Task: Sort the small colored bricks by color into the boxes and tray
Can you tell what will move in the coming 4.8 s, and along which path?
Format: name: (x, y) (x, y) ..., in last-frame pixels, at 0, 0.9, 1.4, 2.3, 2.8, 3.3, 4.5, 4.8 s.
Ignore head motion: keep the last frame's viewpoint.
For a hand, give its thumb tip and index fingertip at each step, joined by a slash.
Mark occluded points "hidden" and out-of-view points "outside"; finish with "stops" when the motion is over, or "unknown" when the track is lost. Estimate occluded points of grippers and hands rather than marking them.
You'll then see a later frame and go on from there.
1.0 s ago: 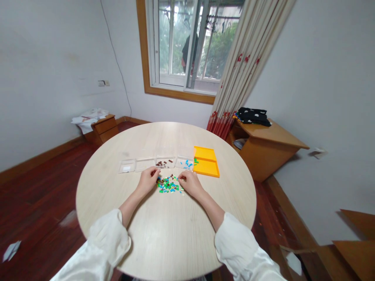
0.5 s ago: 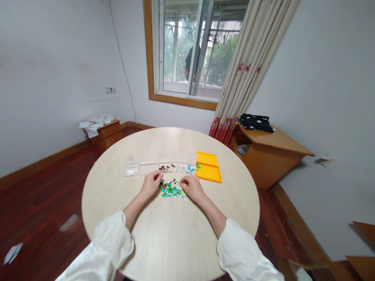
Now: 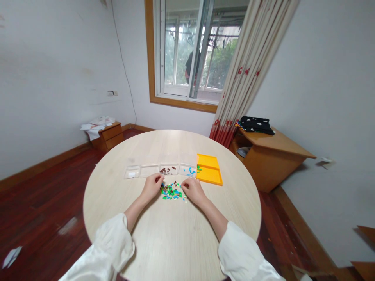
small blue brick: hidden hidden (180, 179) (176, 184) (175, 184) (177, 184) (191, 169) (191, 169)
left hand: (164, 176)/(163, 182) (165, 176)/(164, 183) (173, 182)/(173, 183) (176, 184)/(175, 187) (174, 183)/(174, 186) stops
right hand: (183, 186)/(181, 188) (182, 184)/(180, 186) (178, 180)/(179, 179) (176, 182)/(179, 173) (174, 185)/(174, 183) (176, 185)/(177, 185) (196, 171)/(195, 169) (192, 176)/(188, 175)

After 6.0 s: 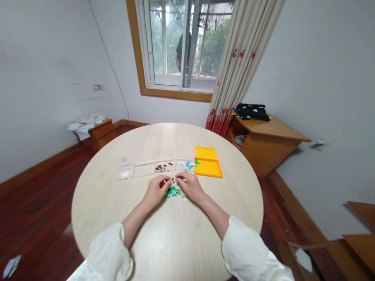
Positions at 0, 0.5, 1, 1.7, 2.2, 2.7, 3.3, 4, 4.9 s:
small white brick: (176, 177) (172, 179) (171, 180) (162, 173) (157, 173) (143, 164) (114, 164) (119, 165) hidden
left hand: (171, 181)/(172, 181) (171, 182)/(172, 181) (170, 181)/(172, 180) (163, 175)/(163, 174) (160, 173)/(157, 173) (143, 166)/(144, 164) (113, 163)/(114, 163) (119, 165)/(121, 163) (170, 182)/(170, 180)
right hand: (177, 179)/(174, 179) (173, 181)/(171, 179) (174, 181)/(170, 181) (174, 180)/(170, 177) (169, 184)/(166, 177) (171, 182)/(168, 179) (172, 182)/(169, 179) (173, 181)/(169, 179) (178, 174)/(172, 178)

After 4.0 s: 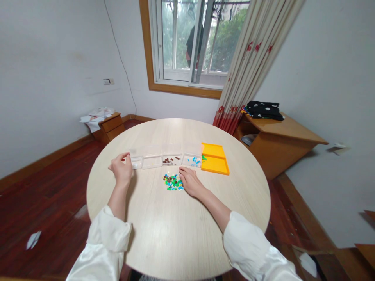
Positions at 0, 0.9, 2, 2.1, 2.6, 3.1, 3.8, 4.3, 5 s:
left hand: (129, 156)/(131, 154) (177, 175)/(177, 173) (174, 172)/(176, 172) stops
right hand: (180, 175)/(176, 172) (185, 168)/(180, 171) (182, 169)/(178, 170) (182, 170)/(178, 170) (181, 172)/(177, 172) (179, 175)/(174, 173) (179, 175)/(174, 173) (182, 173)/(176, 171) (184, 171)/(179, 170)

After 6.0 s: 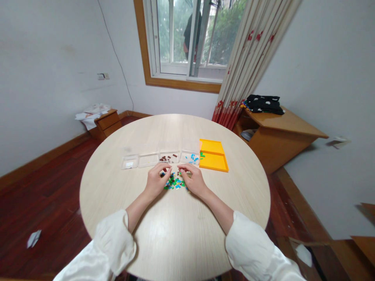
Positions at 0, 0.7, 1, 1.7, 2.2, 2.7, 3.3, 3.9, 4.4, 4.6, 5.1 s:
small white brick: (171, 168) (171, 169) (148, 156) (128, 158) (128, 158) (129, 158) hidden hidden hidden hidden hidden
left hand: (170, 169)/(172, 169) (171, 169)/(171, 170) (148, 157)/(149, 156) (127, 158)/(127, 157) (127, 159)/(127, 157) (128, 158)/(128, 157) (146, 157)/(148, 156) (177, 171)/(177, 174) stops
right hand: (181, 170)/(176, 169) (182, 169)/(177, 168) (190, 167)/(185, 166) (184, 172)/(180, 172) (183, 173)/(179, 172) (182, 173)/(180, 173) (185, 168)/(183, 171) (178, 170)/(176, 173) (176, 172)/(174, 173) (177, 172)/(174, 173) (179, 169)/(178, 173)

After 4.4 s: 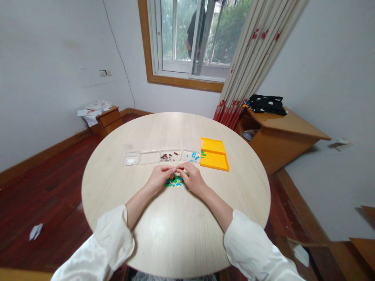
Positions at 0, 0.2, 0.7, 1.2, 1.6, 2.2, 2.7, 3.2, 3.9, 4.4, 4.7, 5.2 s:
small white brick: (176, 169) (176, 168) (176, 169) (174, 168) (174, 167) (174, 167) (174, 167) (175, 167) (176, 168) (176, 170) (175, 170) (161, 157)
left hand: (177, 170)/(177, 172) (178, 169)/(177, 172) (179, 171)/(176, 171) (177, 168)/(172, 169) (176, 169)/(173, 166) (175, 169)/(175, 166) (175, 170)/(174, 167) (175, 170)/(174, 167) (178, 170)/(177, 170) (178, 172)/(178, 174) (178, 172)/(177, 174) (162, 158)/(161, 158)

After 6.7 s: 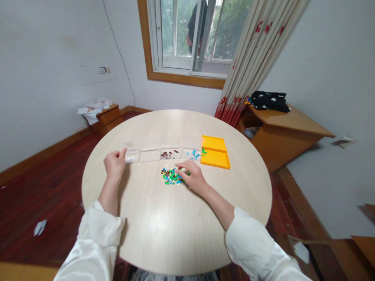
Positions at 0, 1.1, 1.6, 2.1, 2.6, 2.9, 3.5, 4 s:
left hand: (125, 149)/(123, 160) (166, 166)/(169, 167) (164, 168)/(168, 168) (164, 169)/(167, 170) (166, 166)/(169, 168) (166, 164)/(169, 165) (169, 167)/(172, 166) (170, 166)/(169, 168)
right hand: (176, 171)/(174, 167) (184, 168)/(177, 169) (181, 168)/(176, 169) (173, 175)/(168, 171) (175, 173)/(170, 170) (174, 173)/(169, 172) (178, 168)/(174, 167) (178, 168)/(176, 168)

